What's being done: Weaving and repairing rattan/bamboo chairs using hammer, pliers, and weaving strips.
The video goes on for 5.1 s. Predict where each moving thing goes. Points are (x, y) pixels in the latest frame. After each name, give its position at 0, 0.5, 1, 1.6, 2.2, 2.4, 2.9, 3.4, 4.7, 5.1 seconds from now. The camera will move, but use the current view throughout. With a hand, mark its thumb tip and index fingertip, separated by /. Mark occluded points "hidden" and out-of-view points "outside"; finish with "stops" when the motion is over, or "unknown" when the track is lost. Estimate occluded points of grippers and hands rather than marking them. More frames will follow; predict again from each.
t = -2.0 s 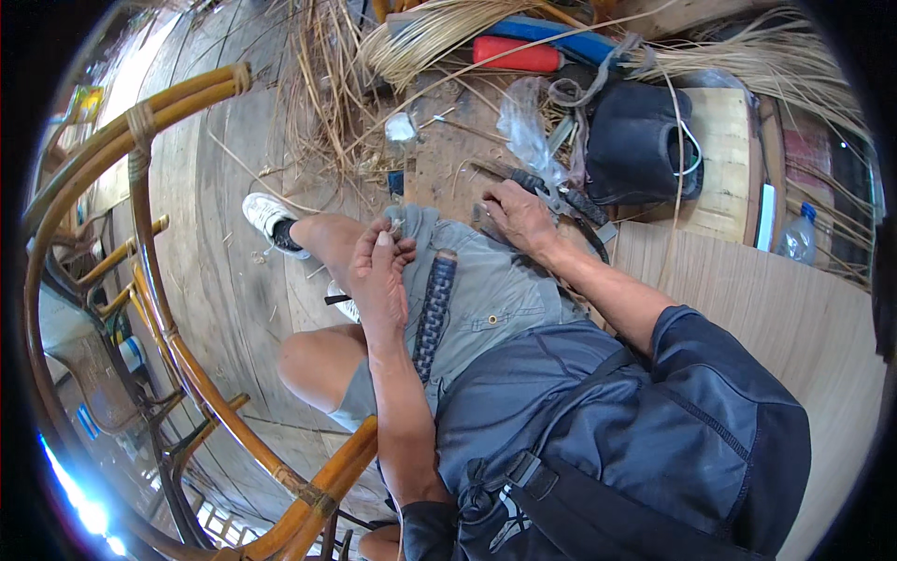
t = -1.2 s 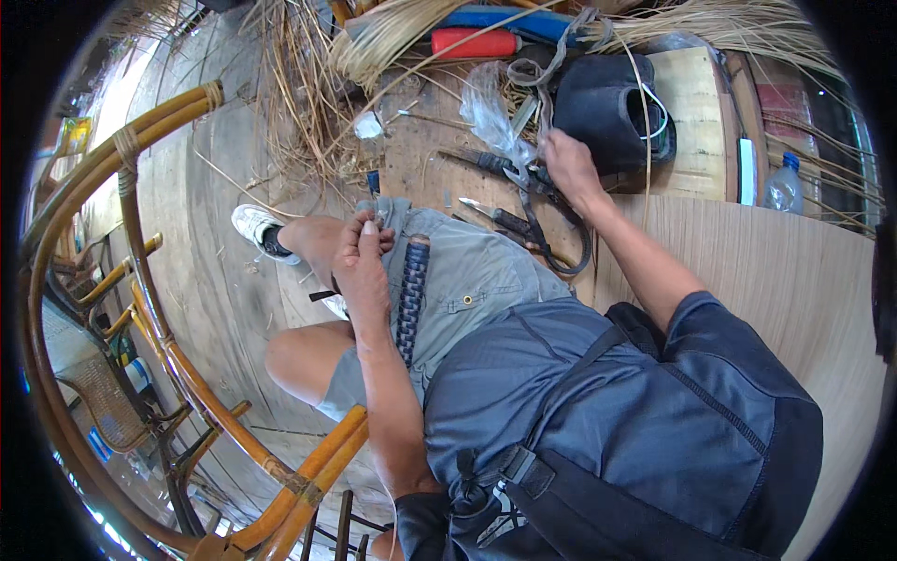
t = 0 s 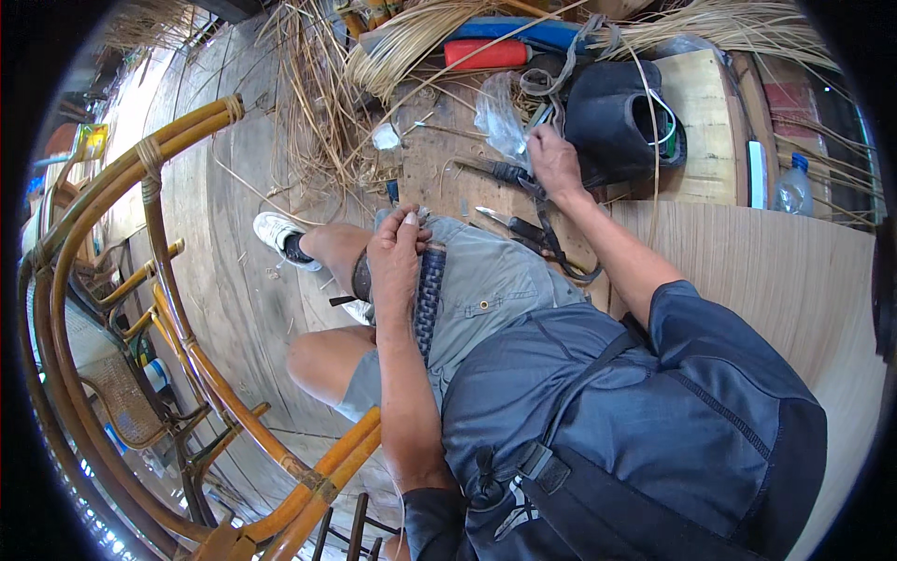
pliers with yellowish handles: (516, 243) (516, 243) (516, 243) (516, 243) (516, 243) (516, 243) (516, 243) (516, 243) (508, 241) (527, 214)
metal strip of nails: (534, 123) (539, 117) (538, 123) (511, 159) (478, 205) (469, 226) (392, 213) (406, 219) (398, 219) (407, 218)
long tool with black wrapped handle: (506, 171) (506, 171) (506, 171) (506, 171) (506, 171) (506, 171) (506, 156) (521, 155) stops
left hand: (413, 214)/(418, 207) (416, 212)/(421, 206) (444, 192)/(445, 184) (403, 218)/(408, 211) (466, 204)/(466, 203) (462, 203)/(468, 216) (387, 197)/(396, 187) (402, 199)/(405, 182) (387, 200)/(385, 185) (396, 193)/(398, 179)
right hand: (532, 136)/(535, 138) (528, 124)/(553, 116) (539, 138)/(548, 121) (490, 218)/(495, 212) (484, 201)/(486, 200) (480, 205)/(471, 200) (511, 168)/(513, 148) (545, 210)/(554, 194) (519, 247)/(526, 235) (537, 204)/(530, 208)

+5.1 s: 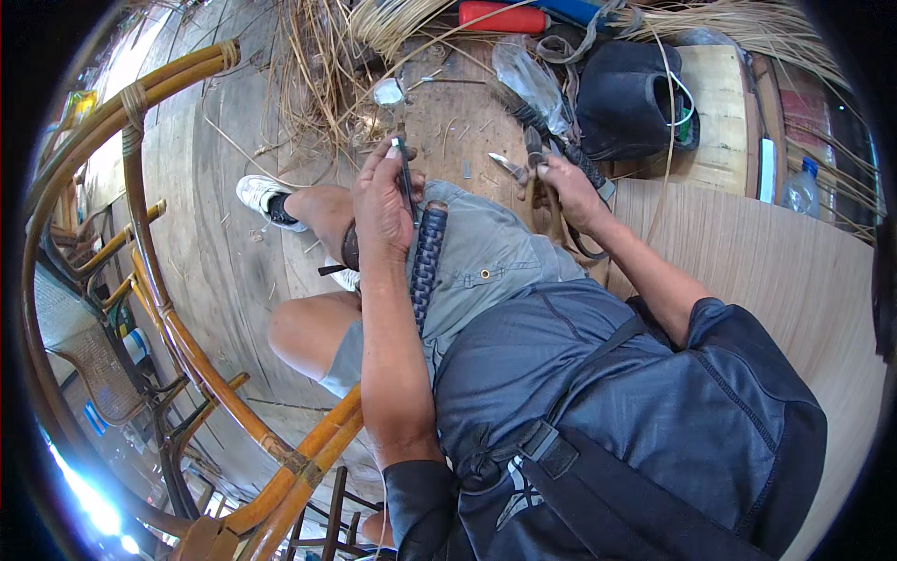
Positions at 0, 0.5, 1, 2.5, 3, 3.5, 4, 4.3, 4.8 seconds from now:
pliers with yellowish handles: (540, 175) (555, 184) (504, 158) (469, 171) (496, 194) (513, 169) (447, 169) stops
metal strip of nails: (405, 174) (415, 161) (424, 149) (404, 156) (420, 150) (414, 151) (387, 162) stops
left hand: (392, 149)/(394, 136) (445, 151)/(434, 139) (429, 156)/(424, 149) (409, 159)/(405, 152) (428, 160)/(428, 161) (418, 157)/(411, 152) (389, 166)/(384, 156) stops
right hand: (540, 172)/(531, 175) (540, 144)/(519, 157) (497, 166)/(499, 168) (476, 188)/(474, 171) (489, 212)/(496, 204) (506, 163)/(491, 171) (461, 179)/(463, 172) (453, 179)/(460, 176) (461, 179)/(465, 175)

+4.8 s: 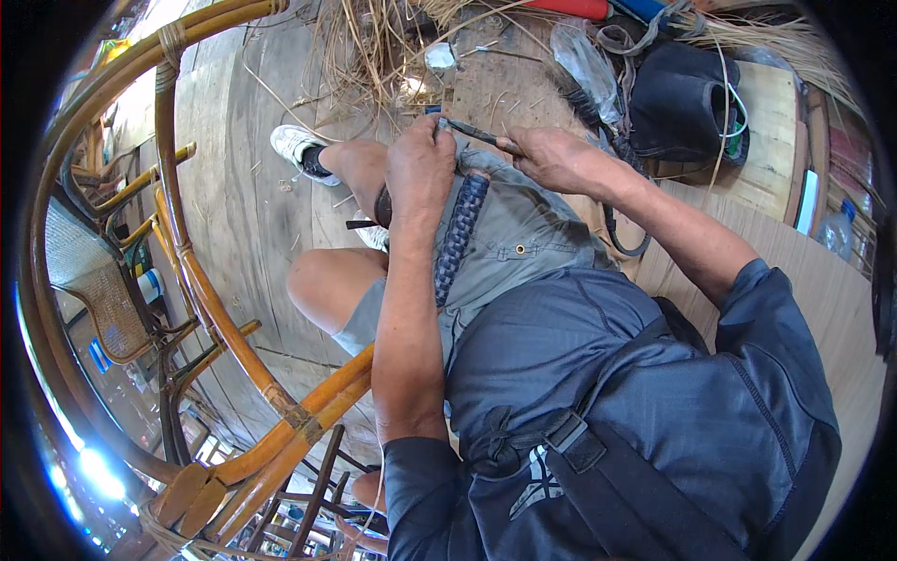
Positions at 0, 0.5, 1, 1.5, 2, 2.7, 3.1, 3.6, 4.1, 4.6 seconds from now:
pliers with yellowish handles: (502, 142) (505, 141) (536, 150) (569, 134) (584, 155) (589, 162) stops
metal strip of nails: (442, 125) (444, 124) (479, 133) hidden hidden hidden (484, 127) stops
left hand: (443, 129)/(439, 118) (446, 128)/(441, 119) (473, 142)/(479, 130) (522, 107)/(521, 107) (516, 81)/(519, 82) (435, 199)/(433, 184) (378, 259)/(379, 247) (371, 295)/(366, 286) (384, 305)/(372, 296) (388, 294)/(380, 291)
right hand: (511, 152)/(514, 148) (509, 158)/(518, 145) (539, 165)/(545, 154) (573, 144)/(578, 139) (589, 167)/(599, 156) (455, 177)/(452, 183) (429, 205)/(445, 222) (400, 250)/(424, 259) (395, 266)/(387, 259) (392, 281)/(395, 279)

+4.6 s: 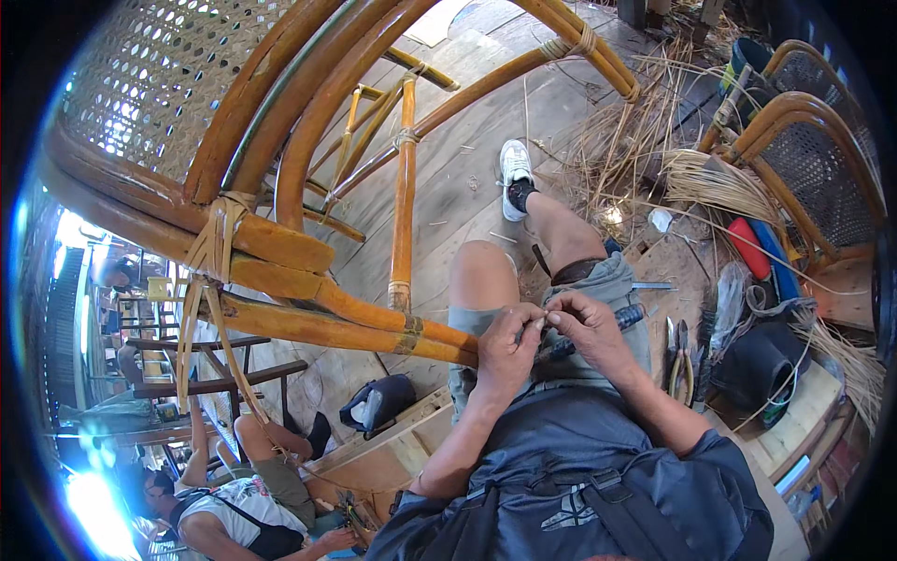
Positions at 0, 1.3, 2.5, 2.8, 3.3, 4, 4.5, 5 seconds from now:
left hand: (536, 320)/(535, 313) (515, 303)/(521, 298) (533, 299)/(539, 292) (532, 292)/(537, 285) (539, 290)/(547, 284) (509, 251)/(511, 253) (495, 253)/(501, 256) (557, 281)/(555, 273)
right hand: (551, 315)/(549, 316) (583, 277)/(574, 284) (576, 270)/(573, 277) (562, 275)/(563, 280) (568, 279)/(566, 265) (535, 315)/(523, 276) (607, 268)/(601, 271) (581, 279)/(578, 279)

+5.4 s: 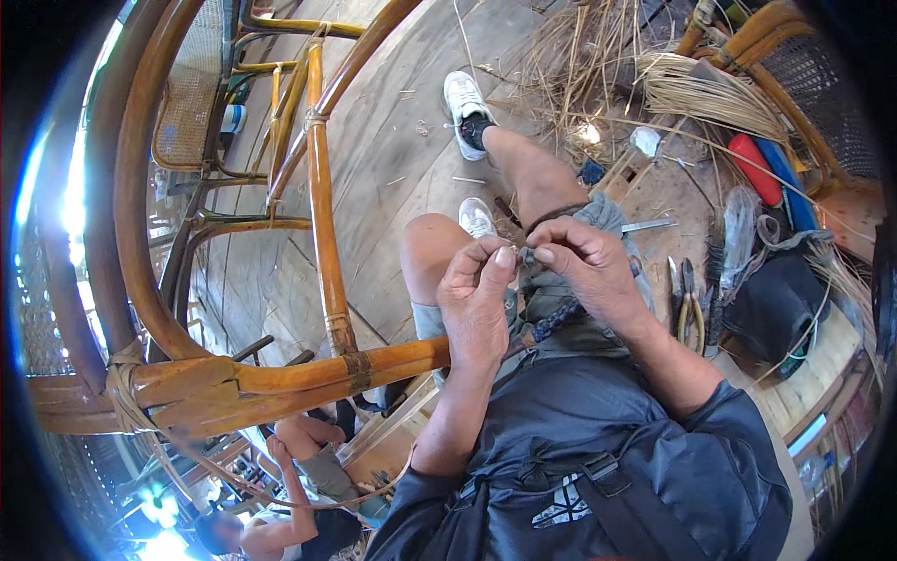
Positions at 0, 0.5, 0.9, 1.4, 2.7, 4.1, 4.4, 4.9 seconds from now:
metal strip of nails: (646, 224) (646, 224) (646, 224) (646, 224) (646, 224) (646, 224) (644, 217) (663, 216)
left hand: (501, 252)/(502, 242) (518, 276)/(521, 251) (532, 295)/(524, 273) (497, 315)/(481, 295) (658, 246)/(658, 232) (543, 317)/(547, 301) (579, 310)/(581, 294) (587, 300)/(590, 283)
right hand: (542, 248)/(535, 242) (538, 249)/(527, 259) (538, 268)/(531, 272) (513, 281)/(501, 282) (698, 246)/(698, 240) (681, 225)/(684, 221) (674, 219)/(675, 215) (686, 255)/(690, 240)

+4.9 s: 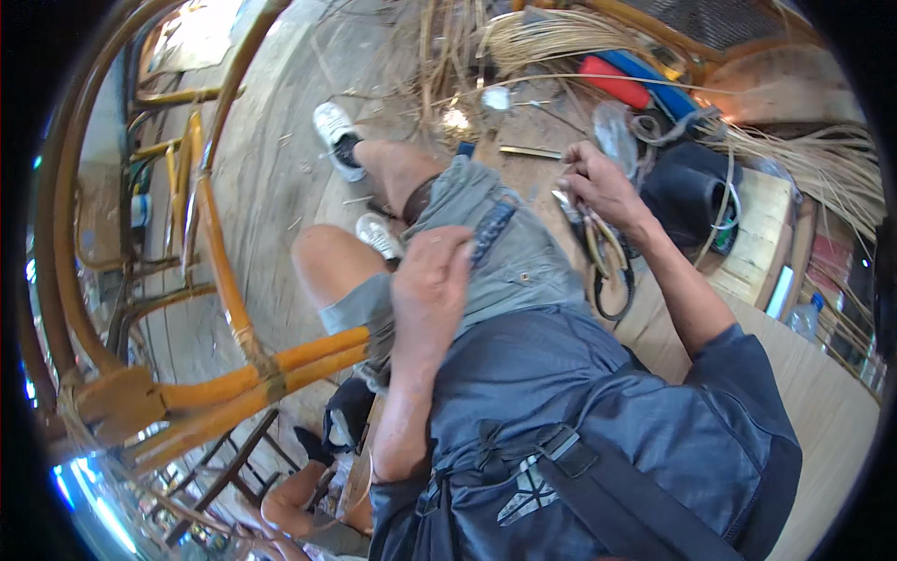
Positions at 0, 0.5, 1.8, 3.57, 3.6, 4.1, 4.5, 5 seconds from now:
hammer with blue wrapped handle: (485, 238) (485, 238) (485, 238) (485, 238) (485, 238) (485, 238) (485, 238) (459, 288)
long rattan binding strip: hidden hidden (194, 487) (184, 524) (192, 536) stops
left hand: (462, 244)/(459, 228) (404, 315)/(400, 306) (240, 519)/(234, 512) (214, 551)/(208, 550) outside (145, 484)/(136, 483) (134, 464)/(124, 464) (129, 453)/(119, 452)
right hand: (561, 180)/(562, 167) (403, 285)/(397, 267) (168, 478)/(184, 474) (122, 412)/(52, 389) (121, 417)/(51, 394) (120, 430)/(52, 386) (154, 392)/(87, 333) (464, 313)/(466, 284)

